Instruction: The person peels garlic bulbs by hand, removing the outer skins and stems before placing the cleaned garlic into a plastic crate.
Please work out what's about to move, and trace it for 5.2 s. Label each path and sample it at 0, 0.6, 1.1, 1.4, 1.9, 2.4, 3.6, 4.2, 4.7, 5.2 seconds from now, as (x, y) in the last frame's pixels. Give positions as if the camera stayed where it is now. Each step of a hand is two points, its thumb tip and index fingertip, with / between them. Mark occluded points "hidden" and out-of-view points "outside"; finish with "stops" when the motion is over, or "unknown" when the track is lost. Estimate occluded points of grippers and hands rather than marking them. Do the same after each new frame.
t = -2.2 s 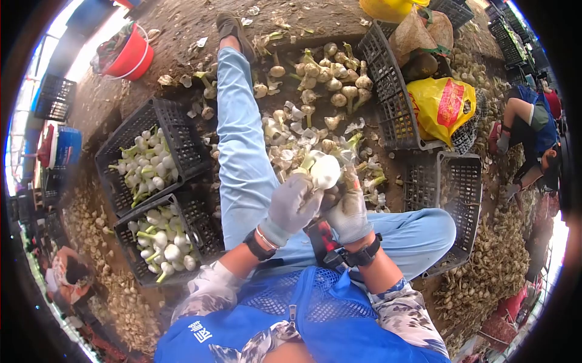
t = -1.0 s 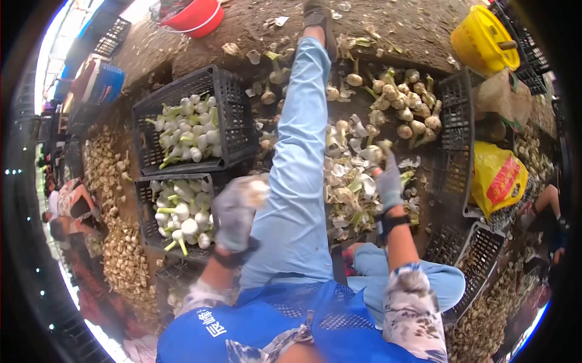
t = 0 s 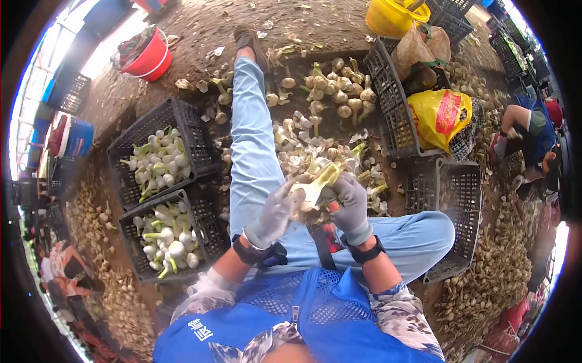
garlic bulb with stem: (308, 193) (312, 198) (322, 187) (356, 176) (332, 175) (330, 169) hidden hidden hidden hidden
garlic bulb with green stem: hidden hidden hidden hidden hidden hidden (334, 150) (316, 152) (314, 181) (315, 186)
left hand: (300, 191)/(308, 180) (303, 201)/(317, 190) (303, 203)/(306, 194) (312, 227)/(314, 219) (321, 187)/(316, 184) (284, 155)/(307, 162) (162, 141)/(149, 141) (315, 162)/(302, 129) (319, 194)/(312, 158) (299, 181)/(310, 173)
right hand: (325, 196)/(324, 190) (335, 187)/(335, 165) (346, 189)/(340, 178) (379, 175)/(366, 168) (358, 176)/(350, 177) (345, 173)/(330, 166) (344, 159)/(341, 155) (336, 148)/(317, 146) (323, 178)/(321, 186) (327, 194)/(330, 192)

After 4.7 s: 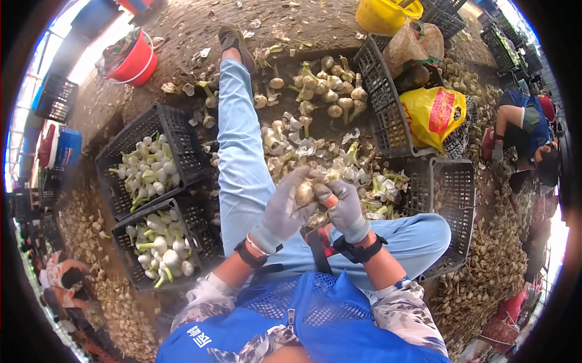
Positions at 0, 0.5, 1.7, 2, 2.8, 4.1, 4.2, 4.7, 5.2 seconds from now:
garlic bulb with green stem: (307, 191) (308, 197) (351, 223) (348, 239) (322, 315) hidden hidden hidden hidden
garlic bulb with thin stem: hidden hidden hidden hidden hidden (259, 111) (259, 111) (260, 109) (288, 70)
left hand: (313, 204)/(304, 167) (292, 193)/(302, 182) (337, 230)/(344, 213) (337, 247)/(339, 244) (311, 317)/(319, 277) (130, 149)/(119, 138) (173, 127)/(164, 112) (270, 113)/(258, 88) (296, 89)/(288, 45)
right hand: (316, 188)/(315, 196) (322, 204)/(324, 203) (366, 236)/(357, 216) (368, 243)/(359, 229) (369, 325)/(365, 300) (280, 119)/(274, 114) (275, 109)/(270, 109) (264, 97)/(261, 96) (306, 55)/(293, 56)

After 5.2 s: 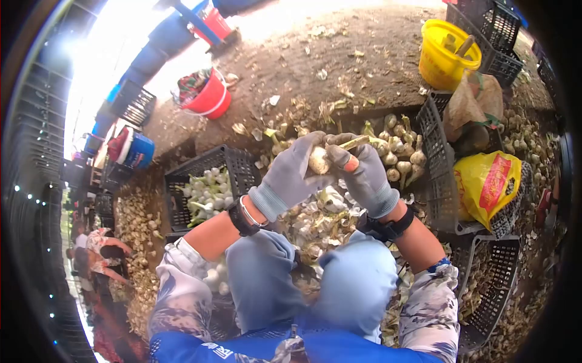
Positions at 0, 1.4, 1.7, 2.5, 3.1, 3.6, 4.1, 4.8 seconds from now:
garlic bulb with thin stem: (320, 161) (340, 160) (345, 174) (335, 182) (336, 173) (338, 177) (337, 179) (294, 164)
left hand: (328, 177)/(322, 134) (336, 153)/(348, 159) (347, 174)/(349, 166) (329, 180)/(339, 176) (327, 178)/(330, 165) (324, 172)/(324, 170) (327, 175)/(325, 172) (294, 162)/(292, 154)
right hand: (334, 149)/(325, 146) (348, 163)/(347, 151) (355, 179)/(351, 166) (364, 175)/(361, 163) (334, 173)/(337, 163) (337, 176)/(339, 163) (336, 178)/(338, 165) (325, 163)/(323, 153)

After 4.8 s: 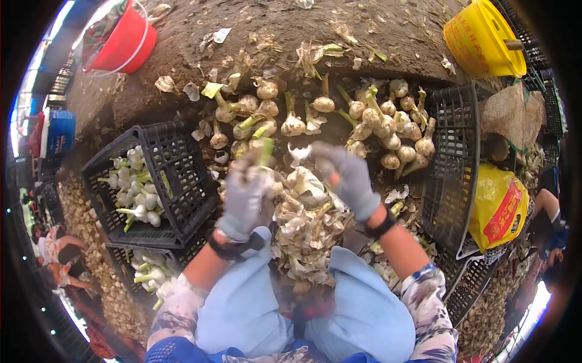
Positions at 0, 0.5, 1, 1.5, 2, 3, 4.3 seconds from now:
large brownish garlic bulb: (323, 104) (297, 148) (299, 186) (296, 185) (302, 187) (315, 187) (317, 194)
left hand: (262, 171)/(255, 150) (265, 178)/(241, 139) (304, 196)/(296, 153) (303, 191)/(296, 151) (296, 194)/(302, 170) (313, 207)/(315, 176) (304, 192)/(303, 182)
right hand: (317, 169)/(313, 147) (298, 163)/(302, 130) (305, 178)/(304, 176) (306, 181)/(309, 168) (314, 188)/(315, 168) (339, 188)/(334, 173) (313, 208)/(324, 180)

